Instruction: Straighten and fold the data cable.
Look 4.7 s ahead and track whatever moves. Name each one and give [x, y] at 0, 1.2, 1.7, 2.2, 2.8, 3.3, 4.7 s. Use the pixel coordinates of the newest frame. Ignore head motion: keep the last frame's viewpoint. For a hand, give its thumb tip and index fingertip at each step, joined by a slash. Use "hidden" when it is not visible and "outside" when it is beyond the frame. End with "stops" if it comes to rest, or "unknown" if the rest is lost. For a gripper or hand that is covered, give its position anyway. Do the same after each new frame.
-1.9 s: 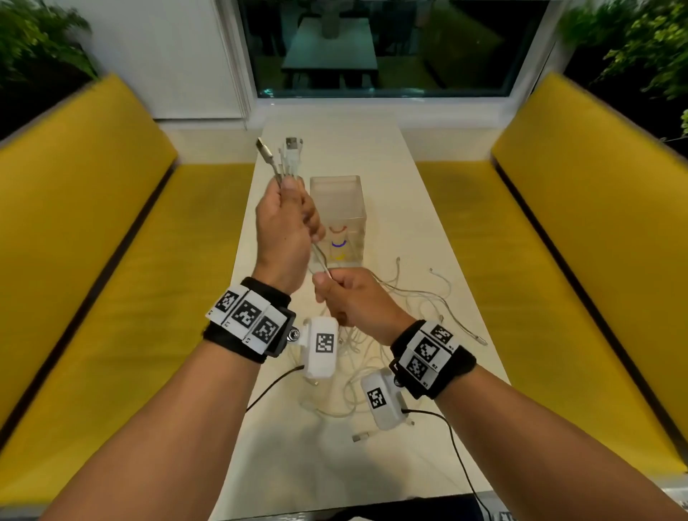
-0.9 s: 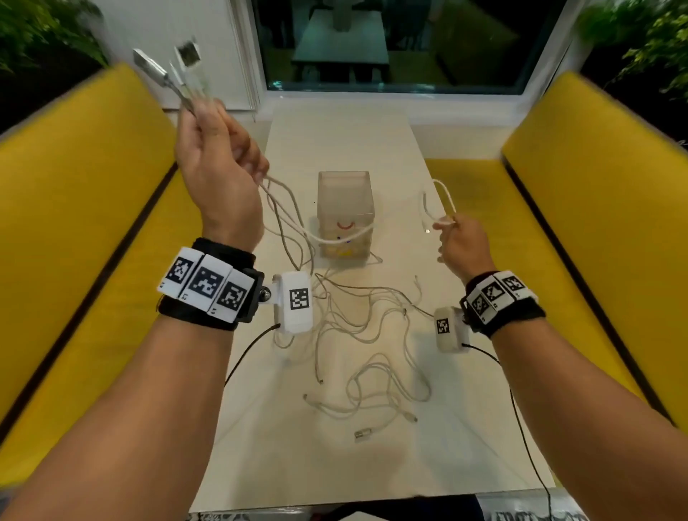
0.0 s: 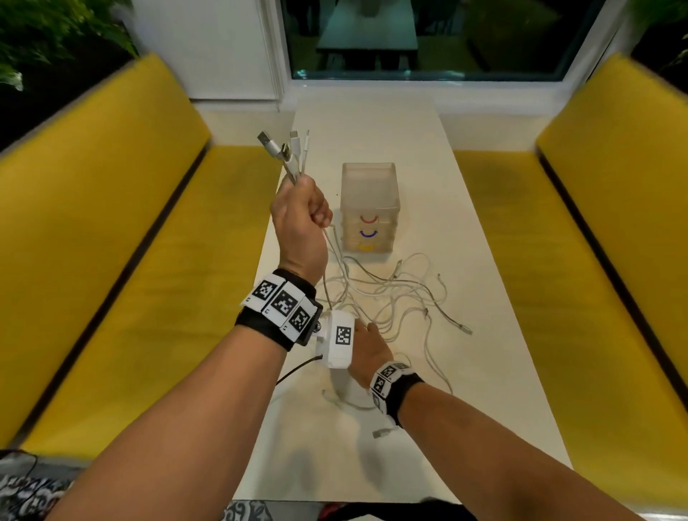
bundle of white data cables: [335, 258] [370, 284] [350, 268] [338, 266] [346, 263] [351, 280] [367, 297]
left hand: [307, 182]/[310, 202] [347, 207]/[375, 217] [307, 164]/[333, 198] [291, 153]/[302, 179] [311, 171]/[311, 193] [329, 210]/[323, 229] [356, 224]/[373, 234]
right hand: [350, 353]/[340, 338] [363, 237]/[356, 226] [373, 297]/[405, 316] [438, 293]/[439, 286] [485, 128]/[483, 142] [403, 341]/[408, 334] [362, 229]/[373, 252]

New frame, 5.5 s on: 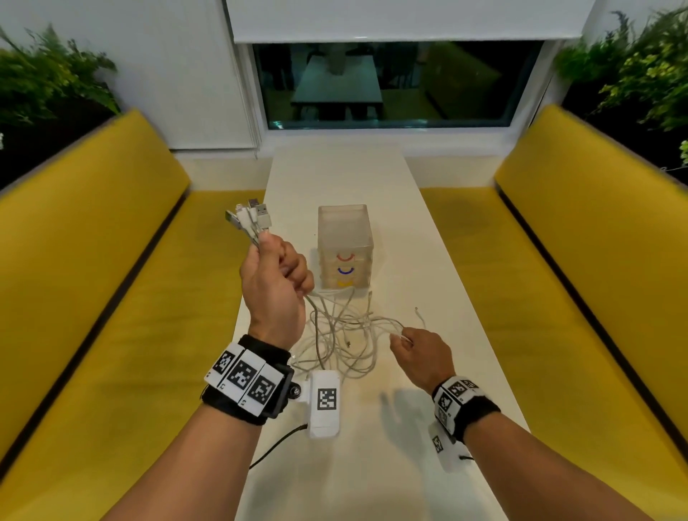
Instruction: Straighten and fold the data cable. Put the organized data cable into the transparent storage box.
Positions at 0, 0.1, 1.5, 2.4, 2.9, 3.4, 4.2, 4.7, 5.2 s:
bundle of white data cables: [331, 322] [332, 322] [353, 357] [339, 347] [346, 352] [342, 346] [354, 348] [375, 348] [369, 346]
left hand: [265, 232]/[280, 258] [262, 230]/[278, 256] [326, 279]/[341, 300] [313, 300]/[324, 311] [305, 294]/[319, 311] [284, 291]/[300, 305] [314, 266]/[321, 296] [370, 299]/[364, 334] [373, 305]/[361, 339]
right hand: [394, 334]/[411, 353] [397, 341]/[408, 349] [340, 306]/[334, 310] [339, 353]/[363, 380] [338, 356]/[365, 384] [349, 348]/[385, 380] [365, 320]/[377, 345] [356, 289]/[381, 316] [355, 295]/[395, 313]

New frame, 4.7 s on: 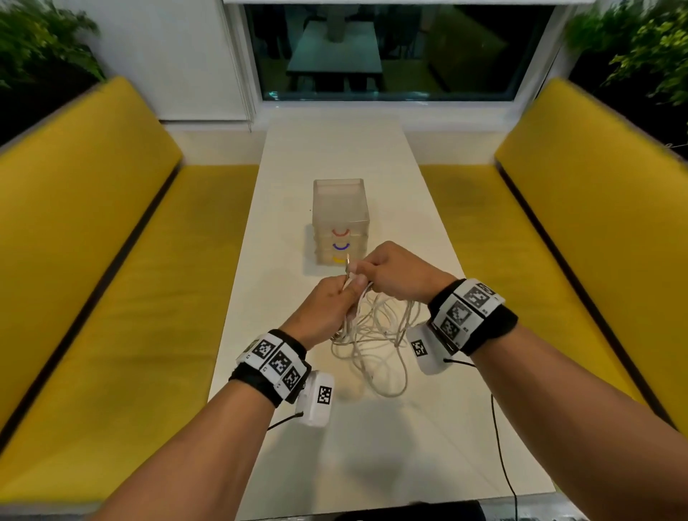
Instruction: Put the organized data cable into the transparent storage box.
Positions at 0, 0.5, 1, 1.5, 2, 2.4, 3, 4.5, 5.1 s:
bundle of white data cables: [368, 320] [362, 318] [356, 316] [347, 278] [339, 276] [331, 299] [318, 299] [328, 307] [293, 285]
left hand: [363, 271]/[357, 307] [366, 278]/[353, 312] [356, 300]/[358, 313] [354, 270]/[344, 287] [366, 261]/[364, 270] [320, 248]/[333, 268] [331, 241]/[317, 272] [347, 299]/[333, 306] [302, 258]/[298, 279]
right hand: [349, 262]/[374, 289] [348, 268]/[388, 286] [349, 273]/[375, 304] [362, 253]/[381, 284] [347, 299]/[342, 310] [333, 324]/[358, 349] [356, 311]/[373, 334] [335, 269]/[370, 299] [349, 300]/[364, 310]

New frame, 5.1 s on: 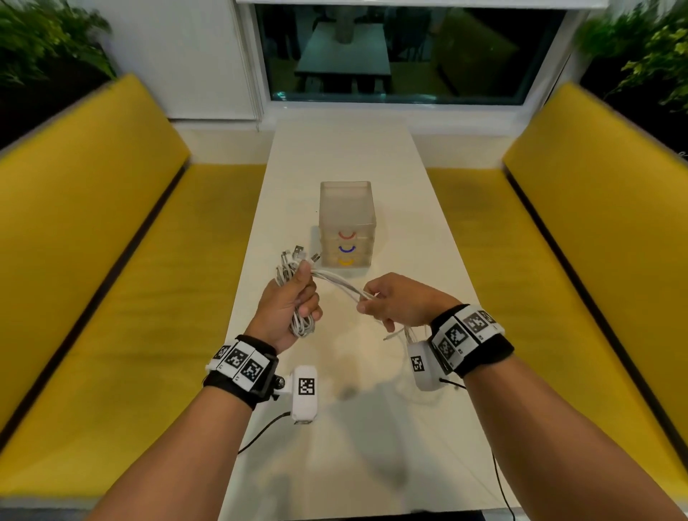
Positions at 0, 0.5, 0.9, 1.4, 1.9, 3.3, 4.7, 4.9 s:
bundle of white data cables: [300, 288] [313, 261] [320, 278] [318, 267] [290, 257] [292, 263] [327, 285] [316, 276]
left hand: [310, 261]/[305, 282] [334, 245]/[329, 262] [337, 289]/[334, 288] [334, 244]/[334, 253] [298, 231]/[298, 243] [317, 239]/[307, 253] [345, 273]/[339, 279] [334, 259]/[327, 269]
right hand: [355, 305]/[370, 315] [319, 303]/[320, 311] [333, 312]/[330, 301] [349, 320]/[352, 331] [368, 319]/[364, 293] [393, 279]/[393, 302] [358, 268]/[383, 287] [364, 254]/[392, 276]

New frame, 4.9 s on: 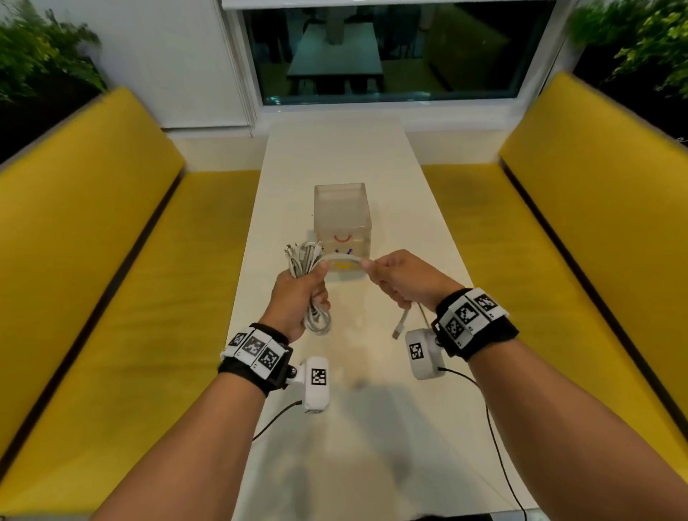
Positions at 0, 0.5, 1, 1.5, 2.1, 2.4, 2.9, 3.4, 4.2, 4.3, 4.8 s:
bundle of white data cables: [311, 284] [325, 268] [317, 272] [318, 279] [308, 265] [320, 262] [335, 263] [332, 265] [320, 257] [314, 250] [306, 218]
left hand: [328, 264]/[321, 275] [351, 257]/[351, 263] [331, 256]/[331, 274] [340, 254]/[332, 270] [325, 238]/[321, 254] [336, 238]/[338, 253] [368, 255]/[361, 253] [347, 254]/[352, 254] [345, 238]/[341, 254] [339, 231]/[334, 244] [330, 199]/[325, 214]
right hand: [358, 258]/[387, 280] [331, 295]/[330, 289] [329, 312]/[351, 325] [365, 306]/[371, 323] [381, 264]/[377, 292] [360, 274]/[342, 297] [349, 284]/[333, 263] [350, 296]/[345, 248] [342, 290]/[346, 298] [342, 287]/[342, 292] [349, 246]/[346, 246]

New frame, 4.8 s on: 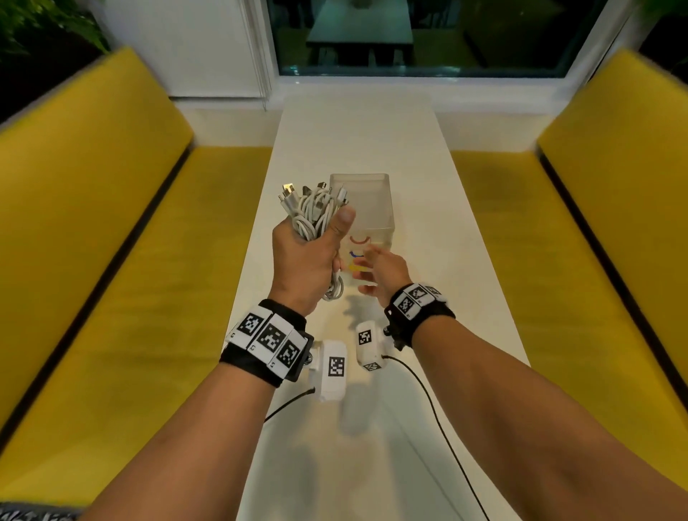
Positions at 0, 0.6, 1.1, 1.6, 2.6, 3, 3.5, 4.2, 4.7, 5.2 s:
bundle of white data cables: [316, 228] [293, 224] [351, 209] [377, 239] [379, 246] [378, 249] [380, 248] [380, 254] stops
left hand: [349, 207]/[341, 223] [313, 213]/[307, 229] [367, 206]/[347, 199] [380, 253]/[364, 233] [381, 234]/[367, 244] [371, 230]/[368, 243] [374, 234]/[368, 249] [371, 235]/[367, 259] [371, 232]/[368, 255] [367, 240]/[363, 254]
right hand: [367, 252]/[362, 250] [359, 253]/[356, 255] [360, 291]/[355, 296] [365, 307]/[354, 302] [365, 297]/[361, 299] [365, 300]/[359, 300] [367, 294]/[363, 297] [366, 295]/[363, 293] stops

